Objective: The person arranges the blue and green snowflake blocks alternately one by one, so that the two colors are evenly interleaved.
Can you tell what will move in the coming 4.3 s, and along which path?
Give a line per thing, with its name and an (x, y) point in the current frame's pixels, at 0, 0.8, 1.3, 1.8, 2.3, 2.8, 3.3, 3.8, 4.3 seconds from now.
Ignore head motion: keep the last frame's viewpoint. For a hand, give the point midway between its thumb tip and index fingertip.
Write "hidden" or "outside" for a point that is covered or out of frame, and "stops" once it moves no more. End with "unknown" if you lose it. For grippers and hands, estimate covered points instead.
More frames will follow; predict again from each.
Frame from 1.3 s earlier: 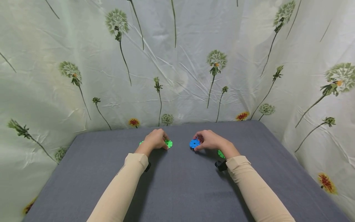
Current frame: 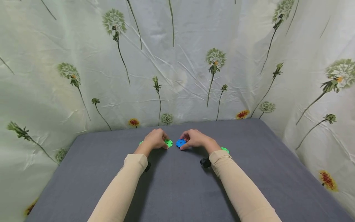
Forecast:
right hand: (178, 145) (177, 144) (177, 144) (177, 144) (177, 145) (177, 144) (177, 144) (177, 143) (194, 143)

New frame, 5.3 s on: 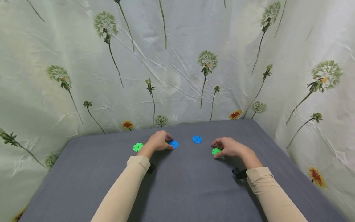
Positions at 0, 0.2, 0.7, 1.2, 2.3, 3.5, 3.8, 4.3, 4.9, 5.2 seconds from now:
green snowflake block: (217, 152) (217, 152) (217, 152) (216, 152) (218, 150) (218, 151) (217, 150) (211, 145) (202, 141) (199, 140)
right hand: (212, 153) (214, 154) (215, 155) (215, 154) (217, 153) (217, 154) (215, 153) (209, 148) (200, 143) (196, 142)

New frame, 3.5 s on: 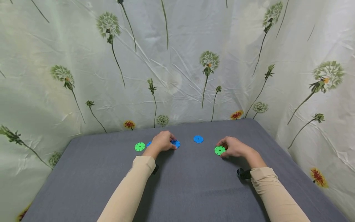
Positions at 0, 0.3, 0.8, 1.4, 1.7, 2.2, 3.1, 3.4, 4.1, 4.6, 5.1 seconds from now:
green snowflake block: (220, 150) (219, 150) (212, 145) (204, 141) (200, 140) (194, 140) (188, 142) stops
right hand: (218, 153) (217, 153) (210, 148) (201, 142) (198, 142) (191, 142) (184, 143) stops

